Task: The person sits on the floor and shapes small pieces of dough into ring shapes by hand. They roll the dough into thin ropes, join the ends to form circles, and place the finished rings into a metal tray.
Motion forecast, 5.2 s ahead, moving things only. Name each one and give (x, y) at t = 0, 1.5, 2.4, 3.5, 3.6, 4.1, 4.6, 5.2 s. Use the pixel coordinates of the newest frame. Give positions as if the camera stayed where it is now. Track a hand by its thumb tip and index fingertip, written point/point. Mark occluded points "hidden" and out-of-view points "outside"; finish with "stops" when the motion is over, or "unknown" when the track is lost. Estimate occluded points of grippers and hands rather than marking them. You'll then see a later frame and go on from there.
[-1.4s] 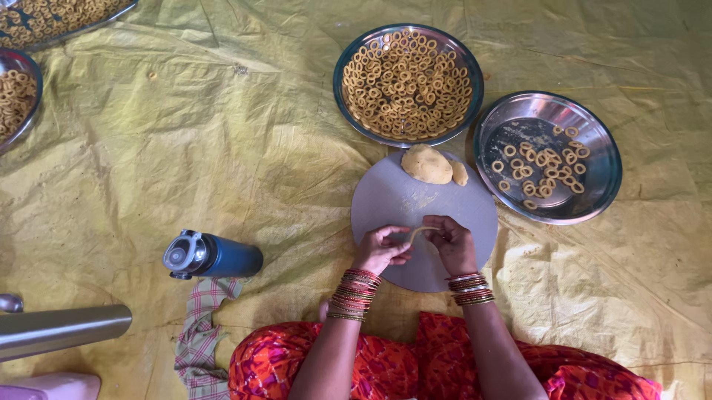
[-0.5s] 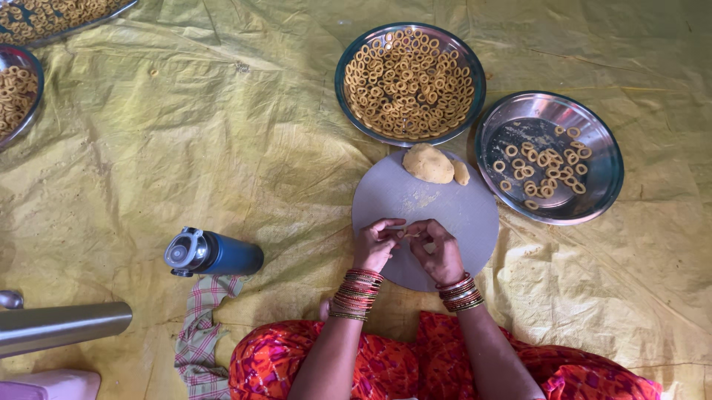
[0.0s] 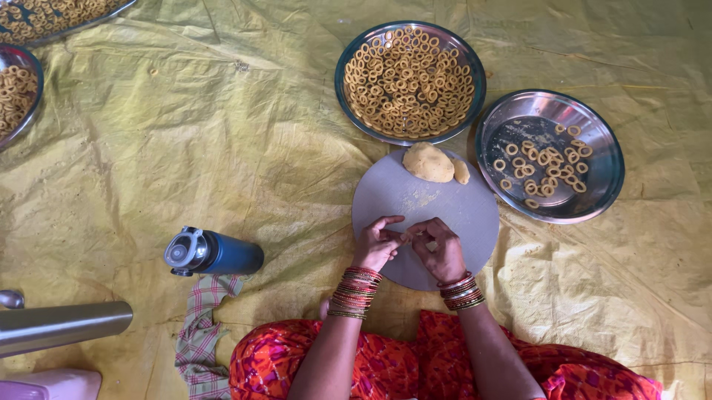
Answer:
thin dough strip: (405, 237) (409, 230) (409, 232) hidden hidden (425, 233) hidden hidden
small dough piece: (461, 171) (461, 171) (461, 171) (461, 171) (461, 171) (459, 173) (404, 232) (395, 239)
left hand: (407, 238)/(403, 221) (410, 235)/(402, 209) (400, 226)/(398, 214) (407, 229)/(406, 217) (407, 228)/(406, 216) (406, 225)/(406, 213) (399, 217)/(399, 206) (393, 213)/(387, 197)
right hand: (414, 241)/(412, 232) (423, 229)/(414, 230) (426, 237)/(418, 232) (429, 229)/(428, 217) (435, 226)/(435, 210) (465, 179)/(474, 158) (408, 238)/(436, 214) (394, 268)/(415, 239)

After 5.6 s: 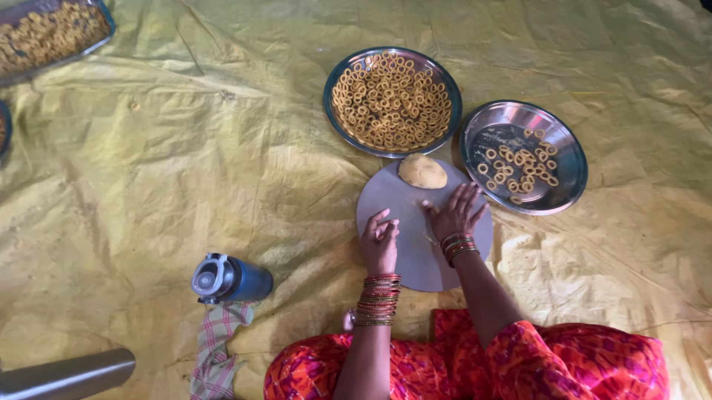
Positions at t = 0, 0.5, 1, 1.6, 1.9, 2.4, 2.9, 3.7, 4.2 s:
small dough piece: (421, 241) (426, 238) (449, 236) (431, 231) (421, 256) (427, 252) (424, 258) (437, 264) (447, 268)
left hand: (396, 223)/(388, 211) (402, 226)/(399, 217) (401, 225)/(398, 216) (401, 223)/(397, 214) (403, 224)/(401, 215) (409, 230)/(405, 221) (407, 227)/(404, 217) (399, 219)/(398, 213) (389, 218)/(390, 213)
right hand: (424, 204)/(463, 185) (413, 260)/(435, 230) (461, 250)/(455, 230) (419, 225)/(457, 200) (421, 273)/(420, 248) (442, 255)/(438, 244) (434, 266)/(435, 258) (425, 187)/(465, 166) (399, 296)/(423, 251)

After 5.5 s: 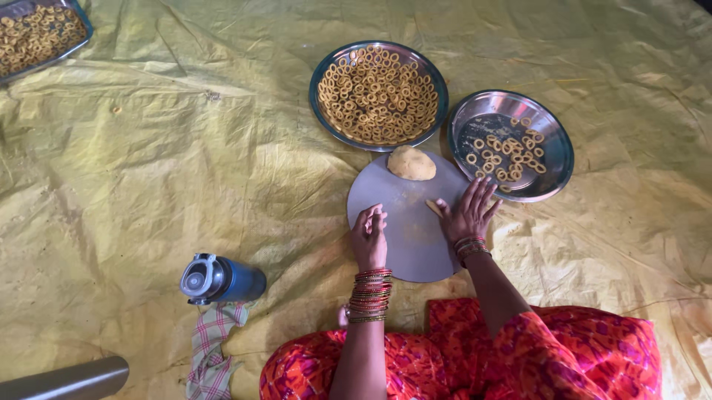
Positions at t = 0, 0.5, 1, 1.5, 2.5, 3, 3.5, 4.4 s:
small dough piece: (436, 209) (409, 246) (418, 243) (417, 239) (422, 260) (425, 261) (410, 222) (405, 239)
right hand: (435, 199)/(479, 179) (403, 276)/(423, 247) (388, 263)/(410, 224) (399, 252)/(410, 219) (390, 289)/(403, 248) (381, 286)/(390, 248) (415, 202)/(449, 179) (395, 241)/(429, 212)

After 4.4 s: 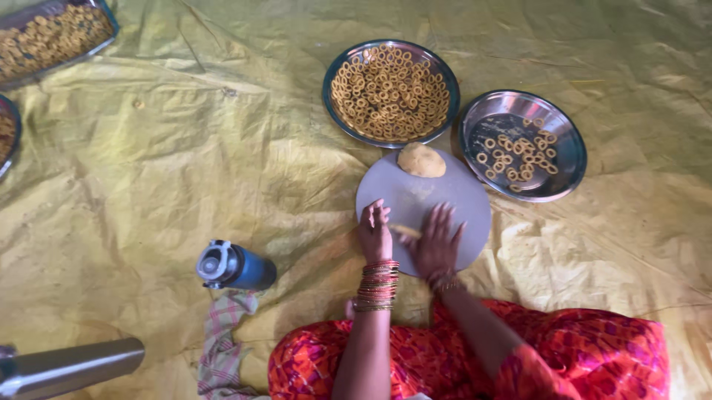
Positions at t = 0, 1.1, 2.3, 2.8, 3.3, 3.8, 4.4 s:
small dough piece: (412, 233) (426, 231) (422, 233) (419, 241) (420, 235) (420, 235) (440, 233)
short dough rope: hidden hidden (434, 190) (434, 190) (455, 180) (446, 175) (446, 175)
left hand: (377, 206)/(382, 201) (425, 236)/(421, 237) (408, 223)/(404, 227) (409, 226)/(399, 222) (410, 215)/(396, 207) (397, 208)/(380, 198) (392, 205)/(377, 198)
right hand: (401, 234)/(435, 206) (432, 232)/(434, 225) (426, 241)/(423, 228) (424, 230)/(431, 203) (454, 187)/(459, 178) (426, 211)/(432, 192) (414, 259)/(434, 223)

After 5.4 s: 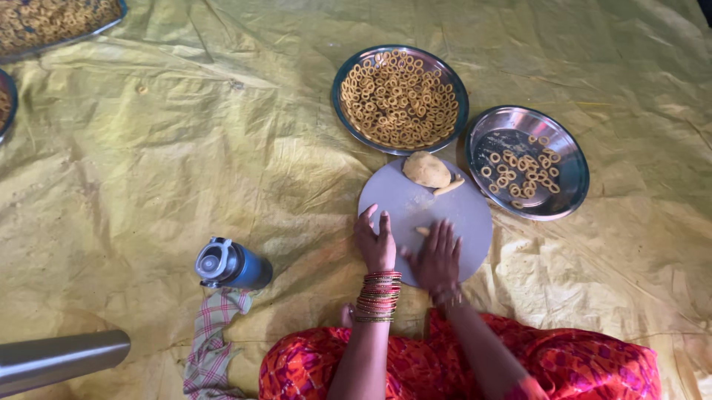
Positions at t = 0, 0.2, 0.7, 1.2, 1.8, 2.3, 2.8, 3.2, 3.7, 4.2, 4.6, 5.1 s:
right hand: (404, 248)/(441, 222) (404, 261)/(433, 228) (402, 276)/(426, 243) (402, 231)/(429, 205) (404, 235)/(436, 212) (410, 216)/(447, 194) (406, 232)/(435, 206) (399, 261)/(411, 228) (390, 271)/(406, 237) (414, 228)/(451, 210) (420, 223)/(455, 203) (406, 251)/(441, 222)

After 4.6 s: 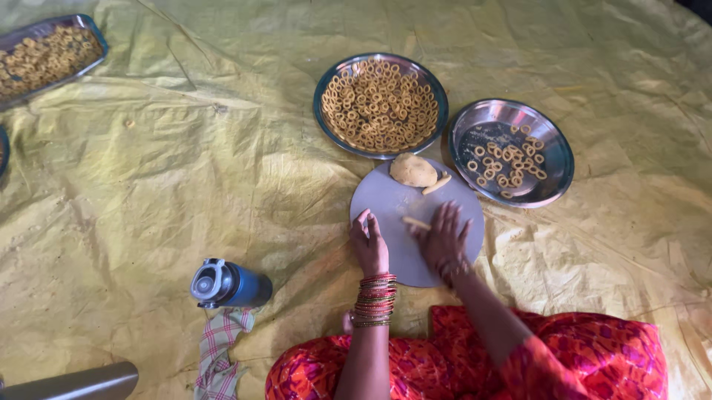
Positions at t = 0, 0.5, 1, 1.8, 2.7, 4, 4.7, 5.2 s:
small dough piece: (422, 226) (420, 230) (421, 240) (419, 251) (407, 243) (414, 252) (412, 232) (408, 240)
left hand: (371, 217)/(367, 211) (370, 216)/(367, 210) (374, 217)/(370, 211) (373, 217)/(370, 213) (372, 219)/(369, 214) (413, 255)/(409, 252) (409, 236)/(411, 232) (408, 238)/(402, 236)
right hand: (413, 226)/(446, 203) (402, 255)/(434, 223) (399, 277)/(422, 245) (386, 283)/(399, 245) (397, 266)/(415, 231) (422, 255)/(422, 251) (446, 173)/(440, 169) (415, 256)/(411, 241)

